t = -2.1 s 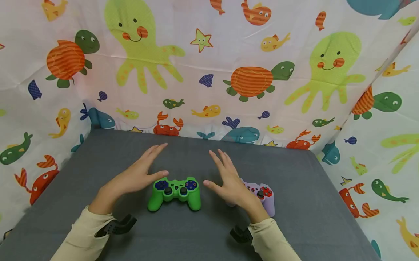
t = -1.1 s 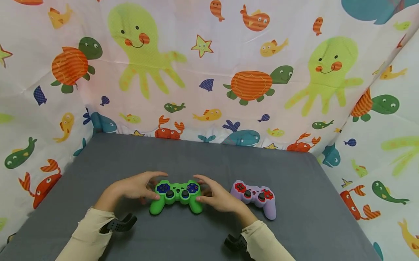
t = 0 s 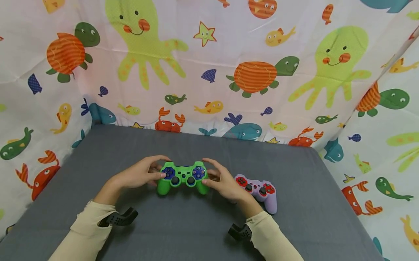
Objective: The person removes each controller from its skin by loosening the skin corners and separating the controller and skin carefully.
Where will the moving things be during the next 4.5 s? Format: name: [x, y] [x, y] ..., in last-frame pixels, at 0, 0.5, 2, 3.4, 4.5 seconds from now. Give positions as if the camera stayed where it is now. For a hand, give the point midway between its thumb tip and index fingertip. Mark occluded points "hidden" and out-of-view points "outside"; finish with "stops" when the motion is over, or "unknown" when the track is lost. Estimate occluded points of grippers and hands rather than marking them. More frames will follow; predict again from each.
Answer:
blue game controller: [183, 175] [184, 176] [184, 183] [182, 190] [185, 186]
green silicone controller skin: [183, 177] [184, 179] [184, 187] [182, 195] [184, 190]
left hand: [171, 168] [171, 170] [179, 171] [175, 182] [170, 181]
right hand: [204, 170] [203, 170] [198, 176] [196, 189] [199, 184]

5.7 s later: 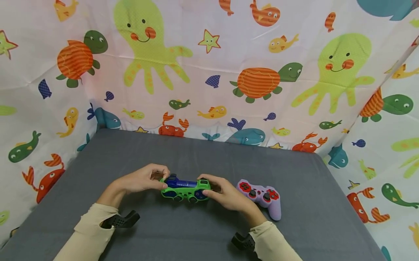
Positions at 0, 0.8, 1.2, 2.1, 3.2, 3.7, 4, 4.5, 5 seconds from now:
green silicone controller skin: [185, 192] [185, 193] [185, 194] [184, 195] [185, 201] [186, 196] [187, 191] [188, 189] [188, 187]
left hand: [168, 183] [178, 180] [179, 180] [179, 182] [179, 189] [179, 183] [179, 180] [178, 177] [178, 174]
right hand: [202, 185] [200, 185] [198, 185] [195, 188] [201, 195] [208, 190] [210, 185] stops

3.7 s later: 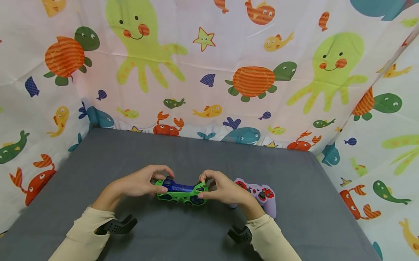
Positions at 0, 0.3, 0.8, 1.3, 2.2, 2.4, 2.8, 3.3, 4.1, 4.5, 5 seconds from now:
blue game controller: [181, 190] [183, 186] [183, 184] [184, 183] [183, 181] [183, 180] [184, 178] [184, 175] [187, 172] [187, 175] [186, 179]
green silicone controller skin: [181, 196] [182, 191] [183, 189] [183, 187] [183, 184] [183, 184] [183, 182] [184, 177] [186, 174] [186, 177] [186, 182]
left hand: [174, 183] [174, 179] [173, 176] [173, 174] [172, 171] [171, 173] [171, 173] [172, 174] [172, 173] [172, 176] [172, 180]
right hand: [203, 190] [205, 185] [207, 185] [206, 183] [205, 178] [206, 178] [206, 181] [203, 178] [205, 173] [203, 177] [204, 183]

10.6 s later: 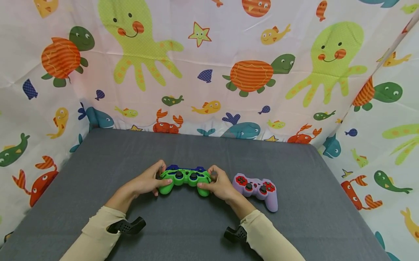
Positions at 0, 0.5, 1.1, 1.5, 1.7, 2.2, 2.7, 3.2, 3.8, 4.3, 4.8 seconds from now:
left hand: [171, 176] [170, 178] [181, 174] [181, 177] [179, 177] [179, 173] [181, 178] [180, 181] [178, 178] [180, 179] [181, 181]
right hand: [205, 180] [204, 179] [203, 178] [203, 178] [202, 178] [200, 178] [200, 178] [200, 178] [196, 175] [195, 175] [198, 178]

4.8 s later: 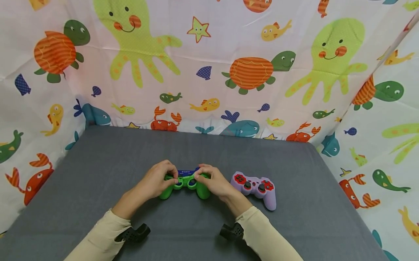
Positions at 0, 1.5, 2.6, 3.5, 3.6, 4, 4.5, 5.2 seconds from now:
green silicone controller skin: [185, 182] [185, 184] [185, 181] [185, 170] stops
left hand: [179, 180] [174, 182] [174, 177] [170, 170] stops
right hand: [196, 177] [203, 184] [200, 180] [203, 171] stops

